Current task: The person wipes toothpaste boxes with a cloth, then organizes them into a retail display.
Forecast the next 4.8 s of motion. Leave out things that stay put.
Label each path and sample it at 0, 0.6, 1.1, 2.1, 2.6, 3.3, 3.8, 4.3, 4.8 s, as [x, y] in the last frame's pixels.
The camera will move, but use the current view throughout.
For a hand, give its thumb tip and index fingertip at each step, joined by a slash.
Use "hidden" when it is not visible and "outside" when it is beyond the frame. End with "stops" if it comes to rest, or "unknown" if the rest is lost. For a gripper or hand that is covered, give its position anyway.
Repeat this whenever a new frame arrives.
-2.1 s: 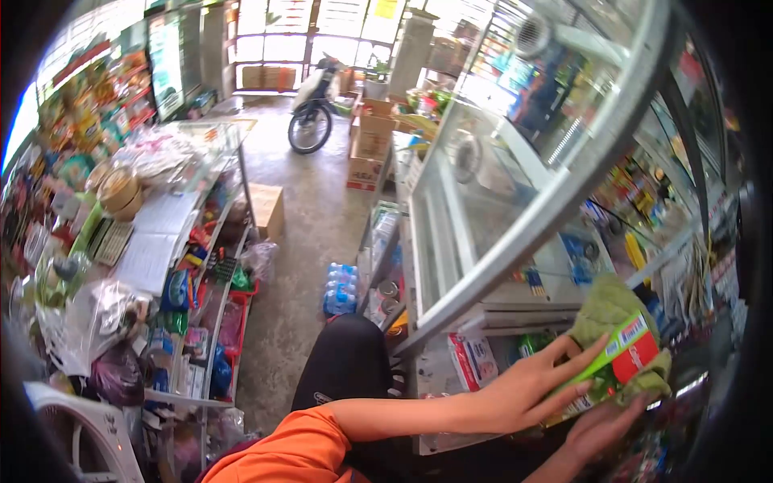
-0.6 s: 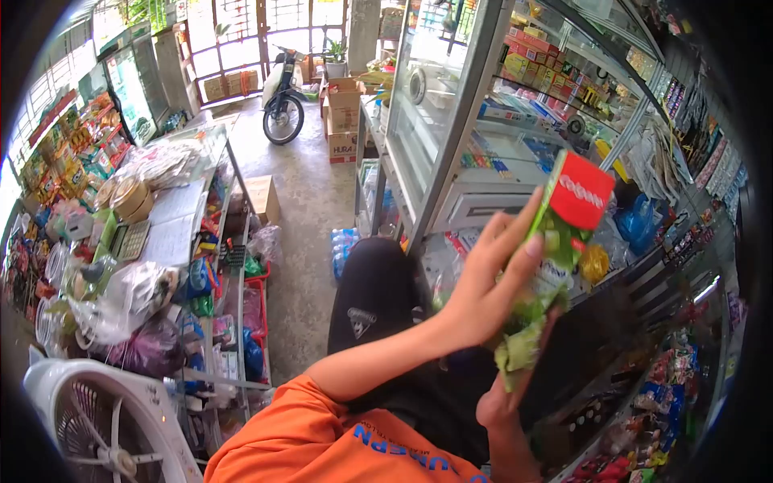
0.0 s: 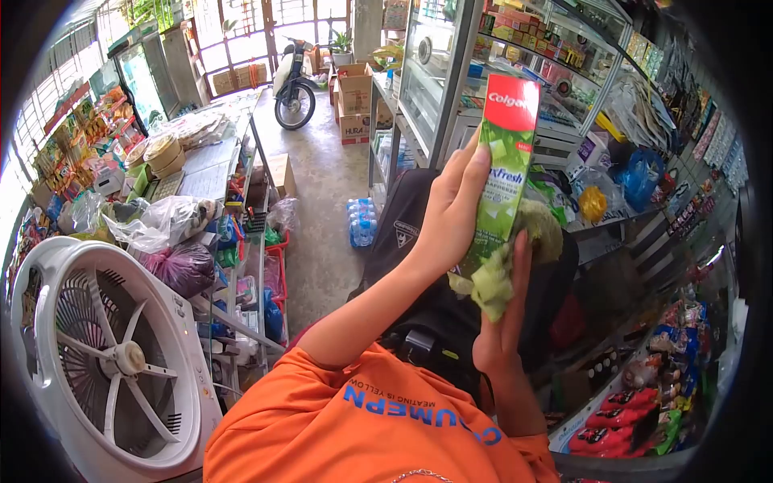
green Colgate toothpaste box: [501, 179] [420, 191] [432, 238] [395, 232] [396, 208] [400, 243] [385, 209] [375, 166] [336, 179]
green cloth: [507, 263] [444, 270] [472, 259] [452, 187] [438, 212] [466, 182] [425, 219] [397, 216] [376, 234]
left hand: [482, 154]/[487, 127] [390, 173]/[420, 170] [410, 223]/[437, 211] [378, 199]/[408, 204] [392, 189]/[420, 194] [395, 194]/[420, 197] [371, 186]/[407, 182] [357, 176]/[376, 164] [307, 163]/[348, 148]
right hand: [493, 296]/[520, 239] [413, 315]/[445, 256] [430, 295]/[468, 239] [411, 250]/[428, 192] [411, 288]/[403, 244] [422, 241]/[426, 190] [397, 268]/[404, 209] [381, 261]/[395, 198] [376, 288]/[364, 237]

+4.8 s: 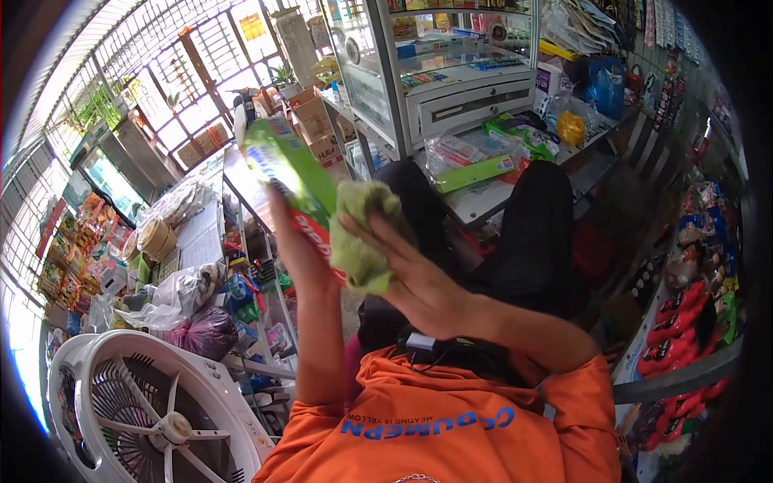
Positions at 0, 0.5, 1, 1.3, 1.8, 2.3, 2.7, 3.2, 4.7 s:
green Colgate toothpaste box: [302, 197] [400, 198] [279, 166] [311, 198] [315, 169] [364, 150] [366, 170] [467, 122] hidden
green cloth: [365, 235] [405, 152] [391, 228] [399, 225] [453, 81] [462, 116] [467, 139] stops
left hand: [269, 192]/[303, 165] [389, 209]/[359, 160] [230, 162]/[267, 138] [330, 197]/[285, 172] [307, 150]/[294, 152] [369, 134]/[355, 131] [348, 140]/[365, 140] [439, 138]/[437, 120] [442, 91]/[444, 91]
right hand: [374, 284]/[344, 239] [434, 159]/[414, 124] [418, 203]/[392, 199] [423, 202]/[396, 196] [483, 36]/[472, 28] [410, 145]/[394, 119] [408, 203]/[398, 162] [513, 101]/[489, 82] outside

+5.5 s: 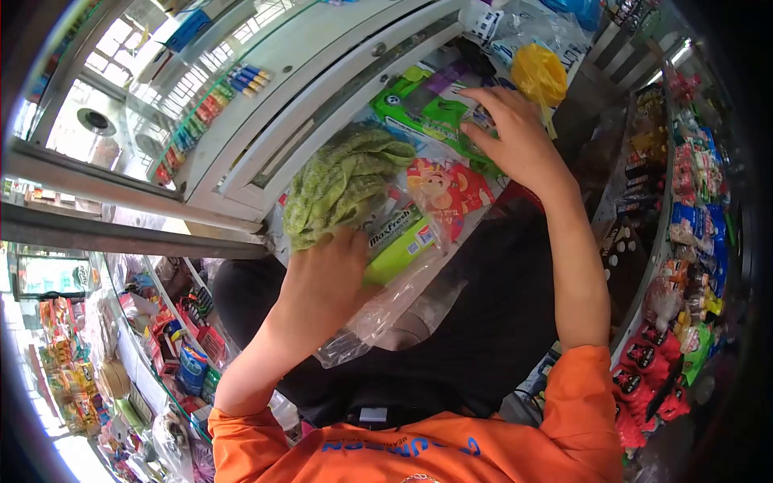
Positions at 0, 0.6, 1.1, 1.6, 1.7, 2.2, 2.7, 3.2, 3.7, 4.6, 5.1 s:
green Colgate toothpaste box: [386, 251] [353, 257] [316, 213] [338, 206] [338, 194] [330, 189] [190, 116] [157, 152] [123, 135] [36, 268] [110, 174]
green cloth: [342, 184] [318, 190] [398, 108] [461, 144] [444, 149] [472, 155] [462, 93] [185, 52] [267, 141] [280, 275] [274, 235]
clear plastic wrap: [393, 296] [354, 312] [328, 267] [371, 248] [369, 241] [423, 136] [347, 155] [347, 267] [349, 338] stops
left hand: [375, 286]/[364, 239] [343, 310]/[317, 254] [312, 267]/[276, 198] [335, 267]/[302, 193] [330, 253]/[298, 182] [326, 251]/[274, 183] [211, 121]/[213, 78] [240, 144]/[241, 88] [193, 139]/[241, 104] [129, 156]/[155, 95] [172, 142]/[220, 90]
right hand: [470, 127]/[465, 93] [375, 183]/[355, 153] [410, 61]/[418, 35] [425, 127]/[437, 93] [395, 161]/[415, 107] [450, 102]/[470, 90] [502, 53]/outside [157, 61]/outside [215, 91]/outside [265, 267]/[270, 146] [250, 245]/[256, 124]

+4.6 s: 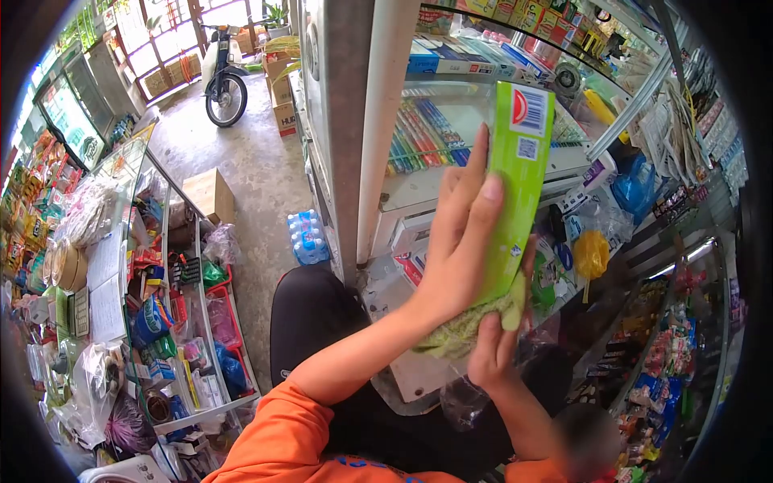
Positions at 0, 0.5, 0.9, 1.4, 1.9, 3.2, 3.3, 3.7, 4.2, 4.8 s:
green Colgate toothpaste box: [512, 193] [502, 203] [534, 193] [541, 190] [534, 182] [497, 216] [532, 253] [552, 278] [545, 280] [474, 329]
green cloth: [477, 320] [489, 294] [539, 243] [534, 267] [519, 290] [490, 341] [493, 370] [619, 326] [590, 309] [482, 366]
left hand: [494, 182]/[480, 139] [480, 187]/[491, 172] [499, 202]/[512, 195] [527, 221]/[498, 151] [488, 223]/[469, 139] [522, 290]/[473, 180] [542, 320]/[511, 209] [549, 319]/[552, 222] [543, 310]/[553, 222] [502, 310]/[462, 226]
right hand: [490, 311]/[528, 246] [490, 293]/[530, 229] [583, 205]/[568, 174] [569, 238]/[563, 208] [565, 240]/[555, 200] [532, 299]/[507, 257] [563, 297]/[531, 252] [627, 347]/[629, 256] [614, 331]/[604, 249] [515, 294]/[473, 278]

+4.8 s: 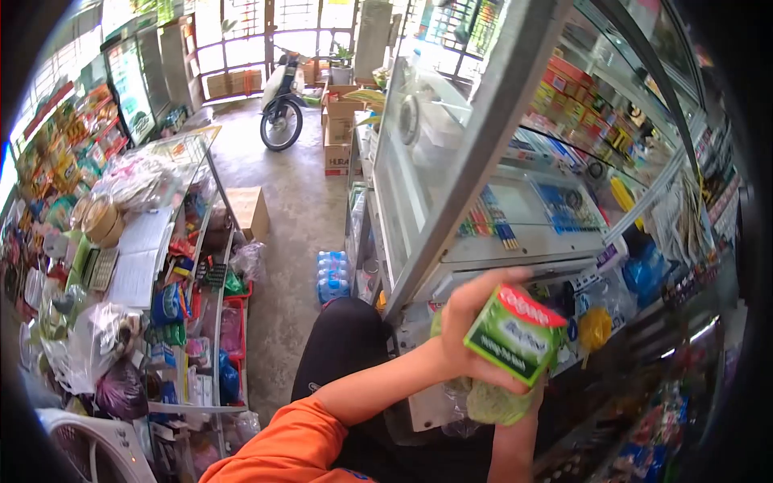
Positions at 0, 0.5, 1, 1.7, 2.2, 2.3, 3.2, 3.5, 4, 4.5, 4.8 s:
green Colgate toothpaste box: [513, 336] [481, 304] [489, 302] [480, 302] [450, 307] [457, 318] [581, 362] [560, 283] [635, 142] hidden hidden
green cloth: [495, 396] [498, 396] [504, 390] [532, 343] [495, 330] [487, 328] stops
left hand: [529, 329]/[517, 270] [520, 372]/[501, 272] [515, 330]/[484, 253] [496, 338]/[489, 272] [476, 348]/[471, 252] [444, 357]/[468, 246] [559, 386]/[567, 360] [559, 310]/[561, 291] [571, 318]/[577, 288] [553, 308]/[562, 291] [555, 305]/[564, 296]
right hand: [530, 339]/[500, 323] [537, 346]/[510, 327] [541, 340]/[515, 322] [577, 326]/[556, 309] [508, 336]/[523, 296] [496, 373]/[509, 319] [642, 331]/[650, 265] [566, 384]/[594, 323] [636, 198]/[652, 176] [545, 30]/[547, 42] [567, 37]/[562, 35]

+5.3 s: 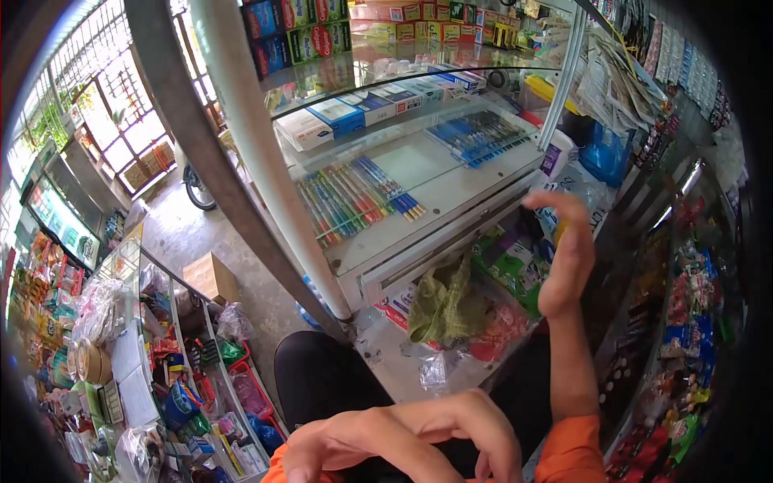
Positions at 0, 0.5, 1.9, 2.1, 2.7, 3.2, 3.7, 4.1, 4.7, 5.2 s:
clear plastic wrap: [457, 356] [457, 356] [457, 356] [457, 356] [482, 362] [498, 348] [471, 282] [413, 287] [416, 311] [440, 326]
left hand: [272, 470]/outside [449, 439]/[545, 437] [460, 328]/[462, 314] [461, 329]/[463, 316] [456, 325]/[458, 320] [475, 357]/[464, 310] [462, 317]/[455, 294] [407, 304]/[418, 280] [403, 320]/[407, 294] [417, 319]/[421, 306]
right hand: [568, 230]/[537, 195] [553, 257]/[541, 249] [535, 294]/[543, 294] [529, 303]/[538, 302] [524, 313]/[532, 309] [533, 299]/[530, 298] [519, 274]/[507, 272] [455, 312]/[448, 301] [431, 307]/[434, 268] [455, 328]/[441, 305]

